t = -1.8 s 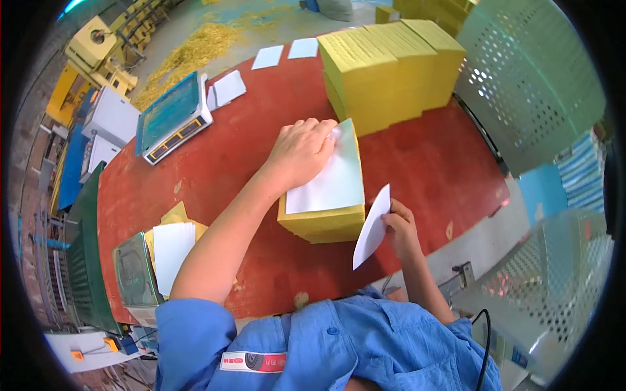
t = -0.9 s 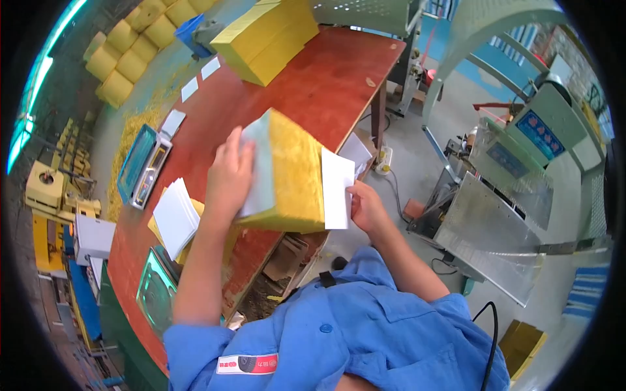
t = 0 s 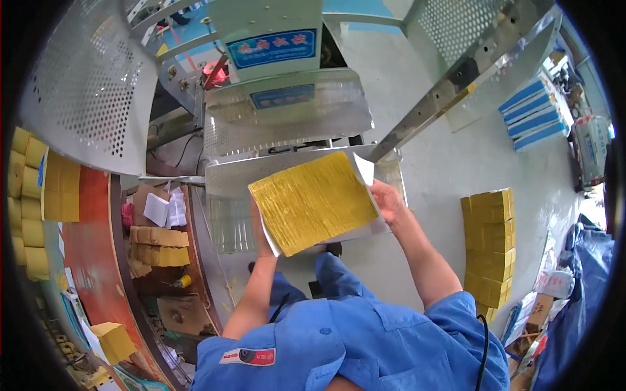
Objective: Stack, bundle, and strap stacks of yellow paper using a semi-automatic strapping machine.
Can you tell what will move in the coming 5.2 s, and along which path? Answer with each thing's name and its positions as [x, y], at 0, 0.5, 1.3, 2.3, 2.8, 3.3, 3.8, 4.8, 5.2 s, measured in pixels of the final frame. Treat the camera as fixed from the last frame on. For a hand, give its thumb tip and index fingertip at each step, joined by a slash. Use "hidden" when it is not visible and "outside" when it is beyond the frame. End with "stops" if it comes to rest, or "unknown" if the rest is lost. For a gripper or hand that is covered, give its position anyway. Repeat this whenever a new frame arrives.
stack of yellow paper: [313, 202] [309, 204] [314, 204] [315, 204] [322, 189] [328, 145] [329, 141] [331, 138] [341, 135]
white paper sheet: [366, 178] [359, 183] [369, 191] hidden hidden hidden hidden hidden hidden
left hand: [257, 202]/[268, 191] [244, 213]/[262, 206] [254, 217]/[263, 207] [262, 218]/[271, 208] [268, 189]/[286, 181] [283, 136]/[286, 128] [289, 140]/[290, 127] [297, 143]/[301, 137] [308, 136]/[307, 129]
right hand: [368, 187]/[359, 180] [352, 181]/[350, 171] [364, 169]/[348, 173] [362, 178]/[349, 174] [370, 176]/[360, 171] [373, 140]/[367, 135] [378, 136]/[365, 129] [374, 136]/[364, 131] [381, 131]/[367, 127]

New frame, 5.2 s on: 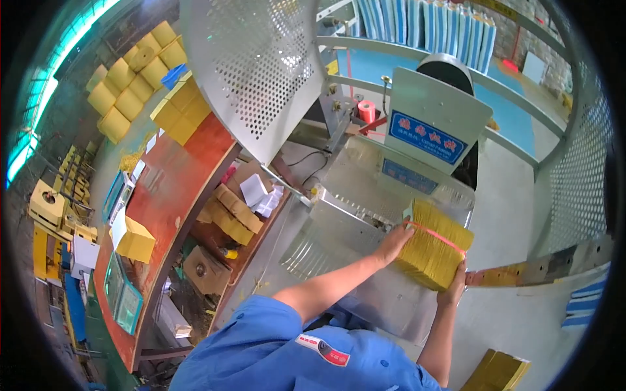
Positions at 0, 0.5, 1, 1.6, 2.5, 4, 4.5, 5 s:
stack of yellow paper: [433, 244] [405, 265] [399, 278] [383, 291] [396, 270] [381, 276] [372, 264] [412, 321]
left hand: [409, 230]/[412, 222] [367, 253]/[375, 244] [371, 235]/[379, 233] [372, 244]/[383, 246] [352, 249]/[367, 239] [348, 240]/[363, 240] [325, 266]/[336, 250] [378, 322]/[396, 302]
right hand: [464, 261]/[456, 249] [449, 280]/[443, 266] [439, 285]/[439, 274] [424, 301]/[419, 302] [432, 296]/[437, 282] [418, 294]/[416, 284] [424, 288]/[428, 275] [435, 346]/[441, 331]

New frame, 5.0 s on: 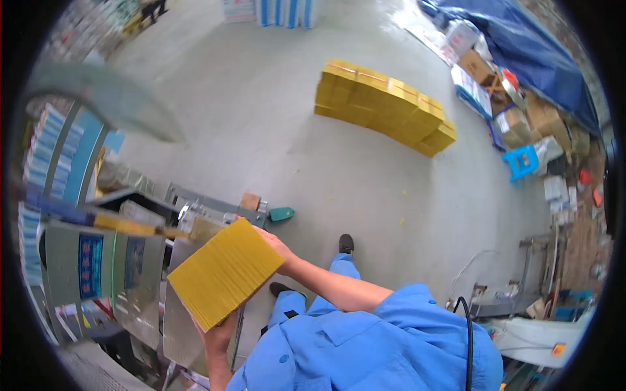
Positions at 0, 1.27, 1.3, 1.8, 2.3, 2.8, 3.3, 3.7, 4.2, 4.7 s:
stack of yellow paper: [225, 274] [484, 120] [484, 118] [465, 110] [456, 112] [461, 104] [462, 106] [464, 106] [466, 108] [459, 111]
white paper sheet: hidden [468, 109] [468, 107] [444, 110] [435, 115] [437, 113] [440, 111] stops
left hand: [232, 310]/[211, 294] [472, 123]/[465, 116] [472, 123]/[465, 115] [454, 122]/[444, 120] [442, 127]/[433, 121] [442, 118]/[441, 111] [446, 122]/[440, 112] [458, 125]/[462, 124] [455, 125]/[459, 125] [443, 120]/[438, 114]
right hand: [252, 235]/[239, 230] [478, 148]/[469, 148] [478, 146]/[470, 146] [464, 132]/[457, 135] [455, 133]/[449, 135] [457, 131]/[456, 129] [457, 134]/[456, 134] [457, 132]/[456, 131] [457, 134]/[458, 133] [451, 137]/[448, 136]

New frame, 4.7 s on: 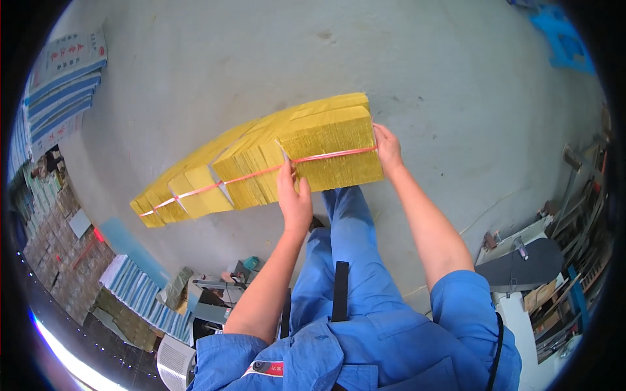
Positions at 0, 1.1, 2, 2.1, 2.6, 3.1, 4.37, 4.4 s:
stack of yellow paper: [333, 153] [325, 159] [245, 385] hidden hidden hidden hidden hidden
left hand: [303, 180]/[288, 159] [305, 156]/[291, 136] [289, 374]/[281, 371] [298, 378]/[293, 377] [327, 380]/[326, 377] [329, 384]/[328, 383] outside outside
right hand: [371, 130]/[365, 123] [379, 136]/[373, 133] [283, 372]/[282, 369] [290, 377]/[292, 374] [316, 382]/[321, 379] [321, 383]/[325, 381] outside outside

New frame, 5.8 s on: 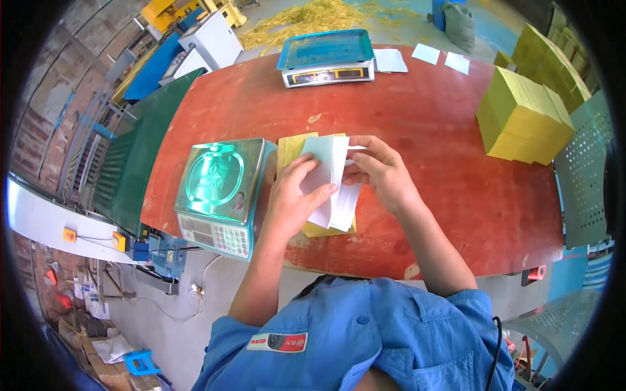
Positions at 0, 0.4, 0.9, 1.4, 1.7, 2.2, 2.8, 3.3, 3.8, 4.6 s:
white paper sheet: [321, 179] [320, 179] [311, 170] [311, 168] [308, 162] [303, 166] [348, 158] [527, 91] [518, 93] [511, 98]
white paper sheet: [339, 171] [336, 174] [331, 173] [331, 172] [328, 175] [328, 177] [395, 169] [502, 178] [488, 185] [486, 183]
left hand: [332, 188]/[315, 163] [317, 177]/[314, 169] [337, 190]/[319, 158] [338, 190]/[320, 161] [331, 189]/[319, 169] [315, 184]/[316, 171] [330, 170]/[331, 144] [506, 74]/[504, 74] [496, 78]/[494, 77] [523, 98]/[522, 91]
right hand: [358, 155]/[348, 146] [356, 164]/[345, 152] [354, 165]/[344, 152] [355, 165]/[345, 152] [365, 163]/[365, 143] [337, 177]/[343, 176] [420, 180]/[423, 190] [512, 194]/[519, 184] [500, 196]/[505, 186] [500, 194]/[501, 185]

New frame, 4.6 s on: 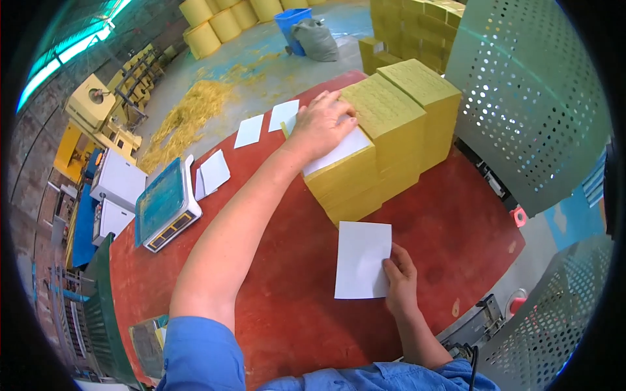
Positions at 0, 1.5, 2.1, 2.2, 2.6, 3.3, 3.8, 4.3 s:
stack of yellow paper: [340, 176] [337, 359] outside outside outside outside outside outside
white paper sheet: [335, 147] [353, 349] outside outside outside hidden hidden hidden
white paper sheet: [363, 260] [363, 369] [373, 367] [372, 365] [363, 371] outside outside outside
left hand: [358, 125]/[357, 111] [359, 337]/[352, 308] outside/[333, 390] outside outside/[273, 373] outside outside outside
right hand: [387, 262]/[387, 246] [385, 366]/[380, 358] [371, 372]/[365, 365] [368, 371]/[362, 365] [365, 377]/[361, 367] outside outside unknown

